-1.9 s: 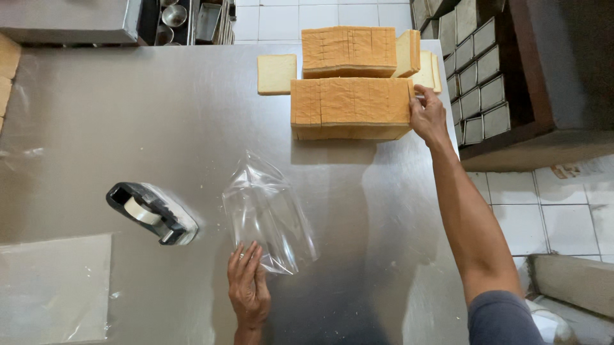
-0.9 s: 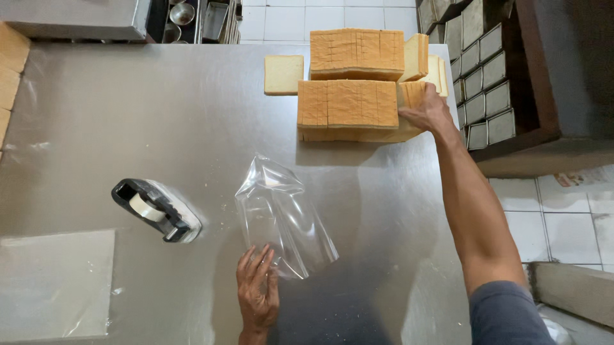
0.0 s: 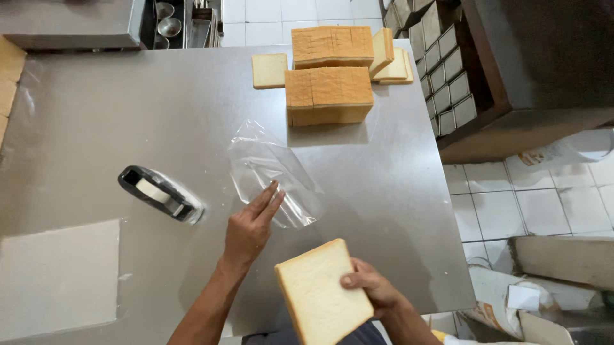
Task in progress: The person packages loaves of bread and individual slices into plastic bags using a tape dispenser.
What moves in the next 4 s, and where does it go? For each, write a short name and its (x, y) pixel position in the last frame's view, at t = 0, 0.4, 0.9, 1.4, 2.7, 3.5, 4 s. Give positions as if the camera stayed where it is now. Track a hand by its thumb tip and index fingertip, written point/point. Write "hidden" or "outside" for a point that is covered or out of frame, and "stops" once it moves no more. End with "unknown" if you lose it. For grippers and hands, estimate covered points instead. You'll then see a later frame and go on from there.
clear plastic bag: (273, 179) (251, 203) (278, 223) (317, 246) (287, 234) (288, 233) (283, 222)
stack of bread slices: (323, 292) (300, 258) (305, 234) (309, 221) (280, 234) (284, 234) (273, 222)
left hand: (255, 212)/(284, 197) (246, 247)/(262, 228) (276, 284)/(305, 267) outside (263, 232)/(268, 212) (263, 236)/(269, 213) (231, 184)/(255, 185)
right hand: (343, 289)/(320, 277) (317, 268)/(306, 255) (315, 251)/(321, 237) (316, 242)/(326, 226) (295, 254)/(314, 230) (299, 254)/(312, 236) (294, 255)/(305, 231)

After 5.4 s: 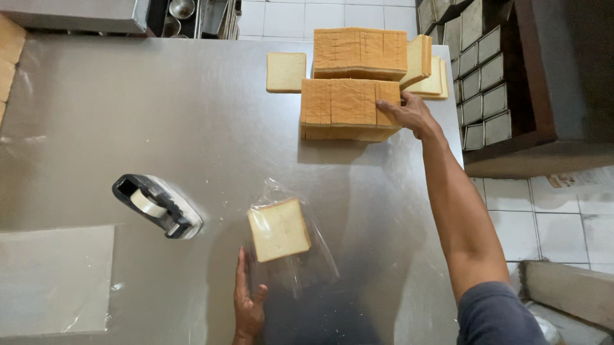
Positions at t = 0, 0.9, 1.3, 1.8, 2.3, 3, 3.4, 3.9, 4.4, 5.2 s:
clear plastic bag: (289, 240) (289, 240) (282, 253) (281, 259) (278, 264) (274, 260) (274, 251) (271, 245) (262, 246) (281, 237)
stack of bread slices: (279, 230) (279, 230) (279, 230) (279, 230) (279, 230) (279, 230) (279, 230) (279, 230) (279, 230) (269, 216)
stack of bread slices: (387, 109) (431, 181) (322, 331) (320, 289) (310, 274) (311, 261) (302, 252) (297, 243) (290, 236) (293, 224)
left hand: (263, 291)/(242, 257) (297, 305)/(275, 282) (289, 305)/(281, 294) (276, 306)/(275, 312) (278, 314)/(275, 319) (286, 318)/(289, 299) (285, 304)/(288, 282) (293, 304)/(295, 281) (287, 303)/(293, 282) (288, 322)/(297, 299)
right hand: (378, 106)/(383, 103) (452, 202)/(448, 180) outside/(326, 323) (325, 322)/(321, 299) (309, 314)/(310, 286) (312, 294)/(305, 265) (308, 281)/(299, 261) (307, 275)/(299, 257) (330, 277)/(324, 264) (348, 288)/(345, 279)

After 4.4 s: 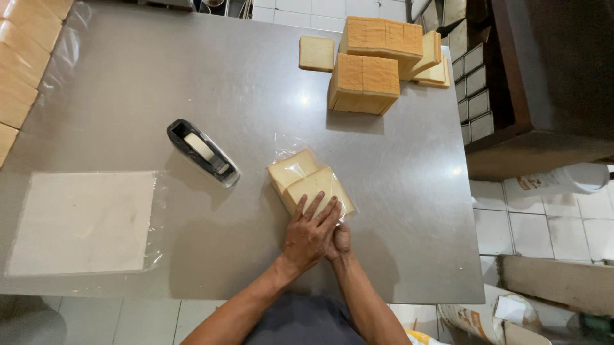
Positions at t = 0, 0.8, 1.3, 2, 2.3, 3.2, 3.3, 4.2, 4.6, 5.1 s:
clear plastic bag: (310, 185) (319, 187) (341, 164) (374, 209) (373, 235) (366, 254) (365, 256) (348, 247) (338, 254) (324, 261)
stack of bread slices: (294, 173) (306, 170) (329, 162) (363, 181) (345, 199) (335, 224) (332, 225) (325, 262) (326, 273) (329, 281)
stack of bread slices: (318, 196) (320, 186) (345, 171) (381, 231) (374, 250) (368, 268) (365, 269) (362, 245) (328, 241) (317, 244)
left hand: (338, 228)/(344, 209) (343, 239)/(352, 218) (364, 242)/(377, 224) (324, 178)/(311, 137) (341, 224)/(331, 170) (321, 208)/(312, 192) (320, 217)/(295, 188) (301, 268)/(336, 222) (289, 233)/(310, 220) (281, 230)/(312, 216)
right hand: (361, 225)/(354, 215) (376, 235)/(372, 230) (367, 225)/(364, 223) (399, 259)/(387, 183) (397, 282)/(370, 208) (388, 300)/(366, 268) (386, 303)/(367, 260) (396, 247)/(368, 229) (347, 243)/(329, 226) (339, 306)/(321, 272)

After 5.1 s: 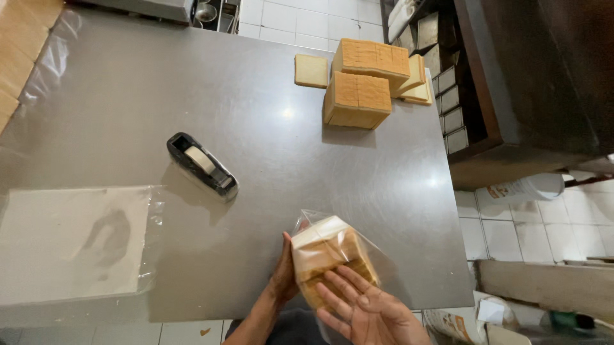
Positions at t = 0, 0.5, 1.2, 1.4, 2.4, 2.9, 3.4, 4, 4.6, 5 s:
clear plastic bag: (334, 265) (340, 290) (315, 253) (310, 243) (313, 249) (314, 249) (315, 250) (315, 235) (309, 218) (319, 239)
stack of bread slices: (338, 286) (343, 307) (313, 267) (309, 255) (312, 263) (312, 264) (309, 263) (313, 247) (306, 226) (316, 249)
stack of bread slices: (326, 249) (338, 272) (312, 237) (310, 227) (311, 234) (311, 236) (309, 234) (312, 222) (317, 200) (318, 221)
left hand: (286, 238)/(314, 224) (304, 252)/(328, 258) (303, 234)/(278, 217) (293, 227)/(275, 215) (288, 237)/(279, 222) (290, 240)/(281, 223) (284, 240)/(273, 226) (279, 234)/(283, 219) (297, 270)/(297, 275) (324, 272)/(297, 211)
right hand: (360, 305)/(338, 275) (376, 265)/(356, 245) (340, 237)/(333, 218) (343, 230)/(352, 211) (311, 229)/(309, 230) (306, 220)/(308, 225) (364, 241)/(360, 232) (315, 265)/(339, 211) (322, 245)/(350, 193) (313, 272)/(331, 213)

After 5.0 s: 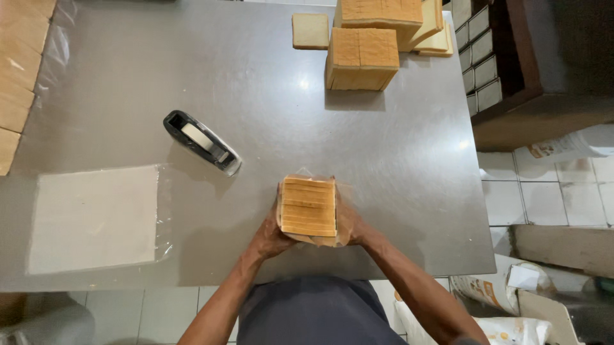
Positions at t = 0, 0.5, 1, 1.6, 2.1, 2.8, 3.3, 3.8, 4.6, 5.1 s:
clear plastic bag: (311, 210) (316, 208) (310, 225) (318, 237) (321, 242) (322, 221) (317, 220) (306, 208) (299, 200) (299, 194)
stack of bread slices: (308, 220) (312, 220) (306, 236) (314, 221) (316, 228) (317, 230) (312, 228) (305, 220) (298, 211) (298, 206)
stack of bread slices: (309, 193) (313, 192) (307, 206) (315, 208) (325, 217) (318, 203) (313, 199) (304, 193) (297, 185) (296, 182)
left hand: (318, 242)/(289, 183) (306, 249)/(285, 183) (274, 230)/(313, 239) (280, 231)/(304, 215) (290, 239)/(309, 227) (286, 238)/(297, 250) (317, 253)/(286, 191) (310, 244)/(275, 194) (306, 229)/(270, 190) (289, 205)/(269, 187)
right hand: (306, 243)/(319, 183) (312, 234)/(319, 182) (320, 249)/(328, 204) (358, 186)/(351, 156) (316, 166)/(318, 169) (340, 188)/(341, 183) (316, 239)/(335, 194) (314, 240)/(332, 193) (300, 225)/(322, 184) (310, 204)/(322, 178)

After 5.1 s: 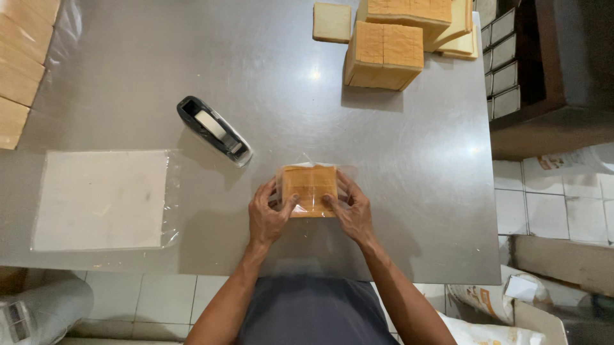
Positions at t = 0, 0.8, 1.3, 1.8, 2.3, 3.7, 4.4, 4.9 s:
clear plastic bag: (311, 192) (311, 198) (310, 214) (299, 220) (267, 226) (258, 221) stops
stack of bread slices: (310, 204) (310, 211) (317, 225) (294, 231) (268, 233) stops
stack of bread slices: (309, 179) (307, 185) (300, 203) (307, 206) (260, 206) (247, 210) stops
left hand: (301, 203)/(281, 182) (276, 204)/(282, 194) (286, 260)/(282, 252) (289, 267)/(282, 264) (275, 236)/(273, 213) (298, 250)/(262, 196) (300, 245)/(258, 195) (292, 248)/(263, 196)
right hand: (322, 203)/(335, 177) (346, 193)/(345, 179) (336, 194)/(337, 183) (319, 231)/(331, 211) (286, 221)/(285, 196) (224, 149)/(231, 150) (239, 159)/(242, 164) (271, 180)/(267, 177)

